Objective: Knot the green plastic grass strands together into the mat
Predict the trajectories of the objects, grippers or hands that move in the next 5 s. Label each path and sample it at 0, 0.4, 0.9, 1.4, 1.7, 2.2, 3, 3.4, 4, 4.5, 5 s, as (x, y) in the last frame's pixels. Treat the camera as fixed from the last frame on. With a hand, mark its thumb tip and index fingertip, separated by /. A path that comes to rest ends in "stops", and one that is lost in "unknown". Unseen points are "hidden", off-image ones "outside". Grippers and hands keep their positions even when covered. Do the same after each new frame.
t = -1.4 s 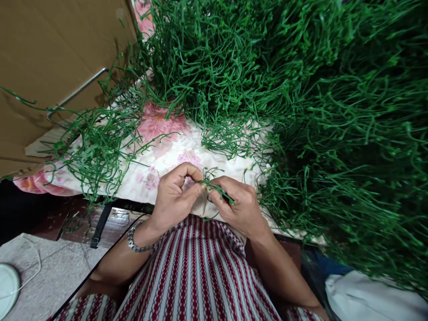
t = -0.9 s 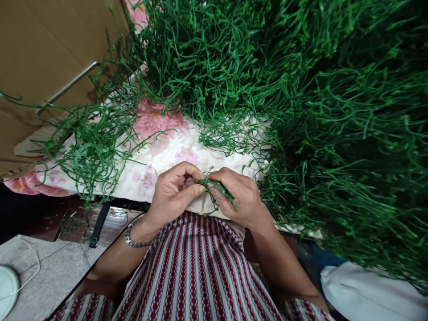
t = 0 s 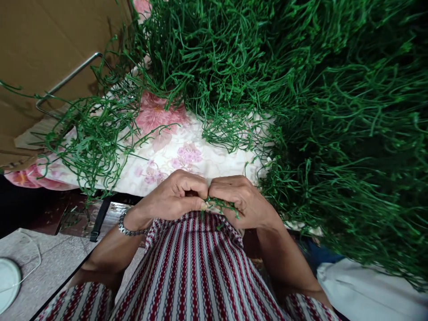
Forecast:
bunch of green plastic grass strands: (215, 206) (214, 196) (216, 173) (218, 178) (218, 179) (217, 198) (213, 179) (215, 178) (219, 174) (221, 180) (218, 194)
left hand: (208, 202)/(199, 211) (207, 191)/(200, 192) (209, 172)/(203, 168) (212, 179)/(206, 178) (212, 178)/(207, 182) (207, 195)/(201, 201) (209, 174)/(204, 177) (209, 162)/(202, 170) (216, 167)/(210, 169) (216, 185)/(208, 189) (214, 201)/(197, 201)
right hand: (220, 201)/(223, 210) (228, 194)/(225, 200) (211, 173)/(209, 166) (212, 181)/(211, 183) (215, 180)/(209, 174) (221, 193)/(217, 199) (215, 177)/(210, 175) (211, 180)/(209, 182) (219, 176)/(217, 177) (218, 183)/(215, 187) (215, 198)/(224, 203)

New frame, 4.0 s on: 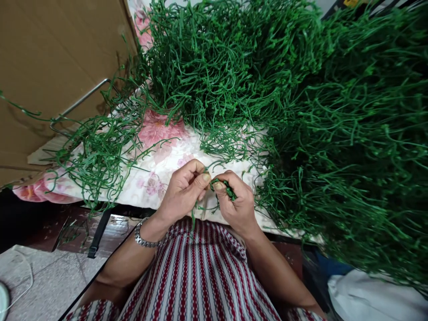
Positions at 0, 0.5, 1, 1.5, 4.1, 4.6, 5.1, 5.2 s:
bunch of green plastic grass strands: (215, 184) (218, 190) (215, 202) (213, 204) hidden hidden hidden hidden
bunch of green plastic grass strands: (234, 145) (234, 145) (234, 145) (234, 145) (234, 145) (234, 145) (239, 170) (244, 171)
small tuft of green plastic grass strands: (214, 144) (214, 144) (214, 144) (214, 144) (214, 144) (218, 145) (213, 179) (211, 182)
left hand: (213, 177)/(207, 179) (213, 194)/(206, 198) (212, 210)/(195, 210) (203, 199)/(194, 204) unknown
right hand: (216, 185)/(214, 187) (215, 192)/(213, 196) (213, 207)/(222, 212) (224, 212)/(222, 219) (357, 199)/(402, 180) (309, 192)/(316, 181) (364, 253)/(415, 241) (273, 224)/(277, 210)

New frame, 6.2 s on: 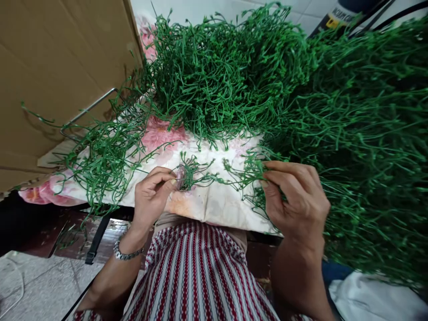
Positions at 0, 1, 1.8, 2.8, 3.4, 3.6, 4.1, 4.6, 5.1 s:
bunch of green plastic grass strands: (249, 170) (216, 193) (225, 197) (220, 202) (217, 207) (219, 210) (218, 215) (218, 223) (214, 210)
small tuft of green plastic grass strands: (190, 171) (178, 172) stops
left hand: (175, 181)/(176, 183) (206, 202)/(212, 205) (209, 199)/(222, 184) (209, 202)/(213, 205) (216, 208)/(217, 208) (215, 208)/(216, 211) (211, 211)/(204, 225) (217, 218)/(220, 224) (214, 207)/(212, 216)
right hand: (263, 180)/(262, 178) (225, 205)/(217, 200) (217, 205)/(220, 188) (219, 209)/(211, 190) (222, 209)/(219, 202) (224, 213)/(220, 207) (218, 221)/(223, 216) (234, 208)/(230, 218) (208, 215)/(211, 205)

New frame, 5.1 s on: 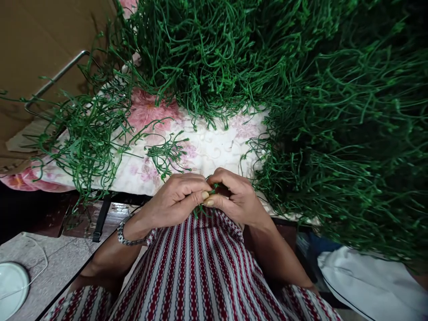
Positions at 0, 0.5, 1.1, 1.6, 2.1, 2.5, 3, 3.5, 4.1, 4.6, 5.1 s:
bunch of green plastic grass strands: (209, 195) (209, 194) (219, 210) (213, 194) (205, 187) (207, 202) (210, 197) (203, 182) (203, 215) (194, 202) (202, 185)
left hand: (209, 192)/(208, 201) (206, 192)/(202, 203) (207, 198)/(211, 206) (211, 186)/(216, 182) (208, 193)/(212, 175) (209, 204)/(194, 213) (205, 195)/(195, 201) (204, 176)/(197, 187) (203, 215)/(188, 219) (205, 180)/(199, 188) (201, 174)/(201, 179)
right hand: (203, 200)/(207, 189) (212, 196)/(211, 191) (257, 189)/(246, 198) (233, 181)/(227, 171) (210, 194)/(210, 188) (208, 204)/(209, 205) (220, 185)/(215, 188) (202, 186)/(199, 173) (215, 215)/(216, 223) (276, 168)/(260, 173) (201, 188)/(198, 171)

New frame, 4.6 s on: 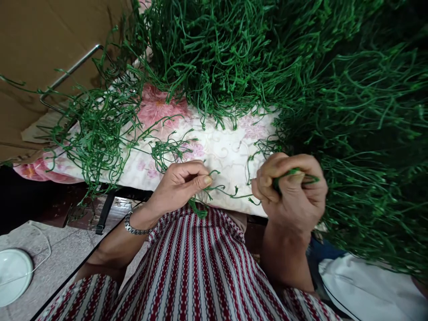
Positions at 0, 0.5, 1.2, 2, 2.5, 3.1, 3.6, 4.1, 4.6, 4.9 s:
bunch of green plastic grass strands: (203, 201) (211, 184) (210, 212) (207, 177) (220, 177) (214, 182) (214, 202) (211, 224) (218, 198) (220, 223)
left hand: (215, 179)/(207, 187) (210, 173)/(210, 179) (208, 165)/(203, 178) (211, 150)/(215, 161) (210, 178)/(216, 162) (211, 184)/(204, 184) (191, 191)/(188, 204) (187, 201)/(179, 214) (202, 194)/(190, 202) (191, 203)/(187, 215)
right hand: (291, 171)/(275, 175) (210, 187)/(207, 170) (215, 192)/(209, 196) (232, 182)/(223, 173) (216, 181)/(217, 176) (214, 185)/(217, 184) (209, 201)/(214, 205) (220, 209)/(217, 218) (213, 198)/(216, 204) (220, 202)/(218, 209)

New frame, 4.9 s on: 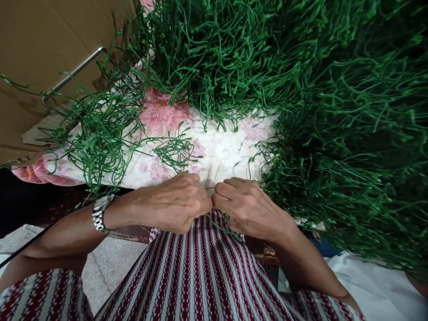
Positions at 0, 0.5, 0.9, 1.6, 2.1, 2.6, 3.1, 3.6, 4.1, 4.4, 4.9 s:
bunch of green plastic grass strands: (224, 225) (223, 179) (224, 178) (219, 247) (220, 179) (222, 176) (220, 180) (212, 203) (220, 190) (220, 178) (217, 189)
left hand: (195, 205)/(192, 217) (217, 178)/(207, 190) (221, 176)/(215, 188) (197, 227)/(182, 232) (221, 168)/(216, 176) (216, 178)/(213, 171) (212, 186)/(210, 181) (208, 213)/(188, 214) (211, 198)/(189, 199) (213, 179)/(204, 189) (204, 191)/(190, 194)
right hand: (223, 204)/(222, 210) (227, 182)/(224, 184) (222, 185)/(216, 173) (222, 247)/(224, 252) (220, 182)/(218, 177) (211, 183)/(214, 179) (215, 186)/(216, 182) (211, 210)/(223, 214) (225, 188)/(221, 187) (212, 184)/(209, 171) (214, 194)/(218, 197)

